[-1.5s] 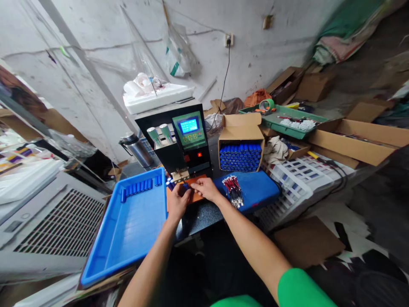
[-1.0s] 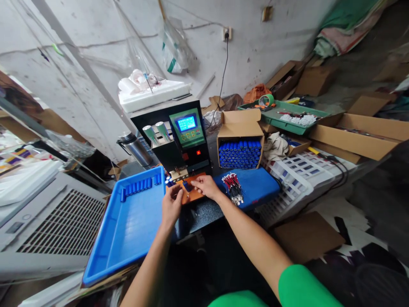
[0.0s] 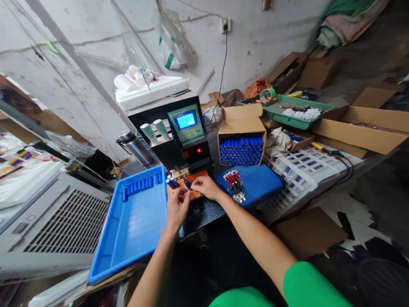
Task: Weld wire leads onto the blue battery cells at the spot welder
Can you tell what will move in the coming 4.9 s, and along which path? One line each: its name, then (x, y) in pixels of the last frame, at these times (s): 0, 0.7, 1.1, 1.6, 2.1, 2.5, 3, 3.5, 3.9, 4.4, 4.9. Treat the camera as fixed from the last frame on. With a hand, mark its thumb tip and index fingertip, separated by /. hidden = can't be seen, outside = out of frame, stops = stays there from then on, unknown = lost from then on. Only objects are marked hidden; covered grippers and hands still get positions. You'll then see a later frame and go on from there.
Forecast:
blue battery cell: (187, 183) (181, 188) (184, 185) (183, 185) (184, 183) (184, 184) (183, 185) (184, 186) (192, 188) (222, 149) hidden
red and black wire lead: (190, 189) (195, 181) (194, 181) (189, 181) hidden hidden hidden (188, 183) (202, 185) hidden hidden
left hand: (189, 193)/(189, 193) (188, 187)/(188, 187) (191, 185)/(191, 184) (188, 186)/(189, 183) (188, 186)/(189, 184) (188, 185)/(189, 183) (188, 186)/(189, 183) (189, 187)/(189, 185) (199, 187)/(195, 181) (218, 150)/(216, 151) (239, 130)/(236, 139)
right hand: (190, 187)/(193, 187) (195, 176)/(198, 180) (194, 177)/(197, 180) (189, 178)/(192, 180) (185, 178)/(187, 182) (186, 178)/(187, 182) (186, 179)/(188, 183) (189, 183)/(188, 185) (207, 184)/(206, 187) (257, 168)/(253, 170) (256, 169)/(251, 171)

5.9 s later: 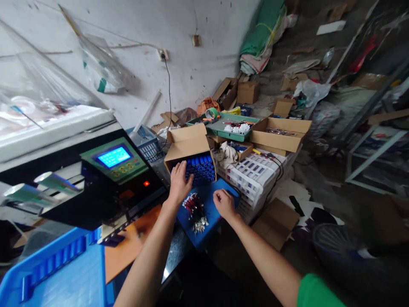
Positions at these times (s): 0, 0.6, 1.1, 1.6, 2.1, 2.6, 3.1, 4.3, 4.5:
blue battery cell: (117, 239) (117, 239) (117, 239) (117, 239) (117, 239) (117, 239) (117, 239) (132, 244) (132, 243)
red and black wire lead: hidden hidden hidden (196, 188) (170, 235) (149, 260) (149, 265) (137, 235) (136, 234)
left hand: (192, 174)/(188, 162) (181, 255)/(183, 251) (182, 255)/(185, 251) (175, 253)/(177, 246) (172, 245)/(170, 238) (149, 266)/(158, 266) (140, 271)/(145, 271) (137, 245)/(137, 238) (137, 244)/(136, 237)
right hand: (216, 193)/(213, 196) (202, 194)/(202, 199) (195, 195)/(200, 199) (195, 181)/(197, 184) (166, 220)/(171, 228) (149, 257)/(153, 253) (146, 261)/(154, 260) (137, 231)/(140, 238) (134, 232)/(136, 238)

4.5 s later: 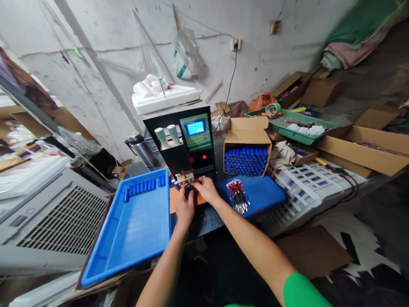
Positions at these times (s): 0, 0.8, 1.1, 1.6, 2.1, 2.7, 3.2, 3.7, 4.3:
red and black wire lead: (192, 183) hidden hidden hidden hidden (195, 189) (197, 191) (198, 192) (194, 195)
left hand: (193, 190)/(191, 186) (192, 190)/(190, 185) (192, 190)/(190, 186) (192, 190)/(190, 186) (192, 190)/(190, 186) (193, 190)/(191, 186) (190, 195)/(187, 188) (189, 202)/(194, 202) (193, 197)/(195, 197)
right hand: (192, 181)/(192, 186) (191, 183)/(190, 185) (191, 183)/(191, 184) (191, 183)/(192, 185) (191, 183)/(191, 185) (196, 187)/(197, 190) (197, 186)/(202, 192) (198, 185)/(202, 190) (194, 195)/(196, 195)

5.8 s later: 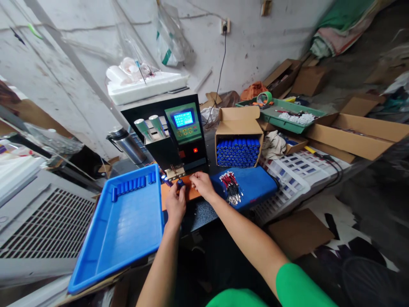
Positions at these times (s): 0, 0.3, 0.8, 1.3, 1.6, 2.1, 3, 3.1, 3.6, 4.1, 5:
blue battery cell: (180, 183) (180, 185) (180, 185) (180, 185) (180, 185) (180, 186) (226, 149) (229, 142) hidden hidden hidden
left hand: (184, 186)/(183, 181) (183, 187)/(182, 182) (183, 188)/(182, 181) (183, 187)/(181, 181) (183, 187)/(181, 181) (183, 187)/(182, 182) (203, 198)/(207, 193) (204, 201)/(208, 197) stops

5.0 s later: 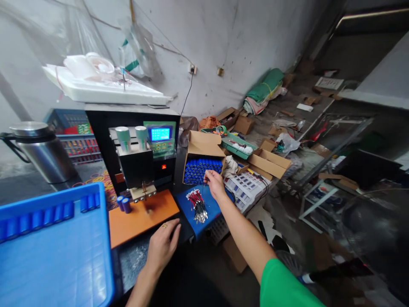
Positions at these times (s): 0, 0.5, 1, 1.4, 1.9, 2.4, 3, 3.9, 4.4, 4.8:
blue battery cell: (127, 206) (127, 206) (127, 206) (127, 206) (127, 206) (127, 206) (111, 214) (146, 212) (147, 215) (146, 211)
red and black wire lead: (205, 180) (179, 210) (175, 218) (178, 218) (165, 221) (166, 220) (170, 216) (152, 206) (155, 209) (152, 204)
left hand: (179, 228)/(180, 222) (179, 224)/(177, 221) (178, 223)/(176, 222) (181, 223)/(180, 221) (168, 223)/(166, 230) (148, 226)/(145, 229) (121, 214)/(118, 209) (152, 213)/(149, 207) (154, 216)/(151, 211) (153, 212)/(150, 207)
right hand: (205, 171)/(206, 175) (179, 195)/(179, 200) (175, 201)/(175, 206) (176, 202)/(177, 206) (167, 220)/(168, 222) (167, 219)/(168, 222) (169, 216)/(171, 217) (152, 202)/(152, 205) (155, 203)/(157, 206) (152, 202)/(151, 205)

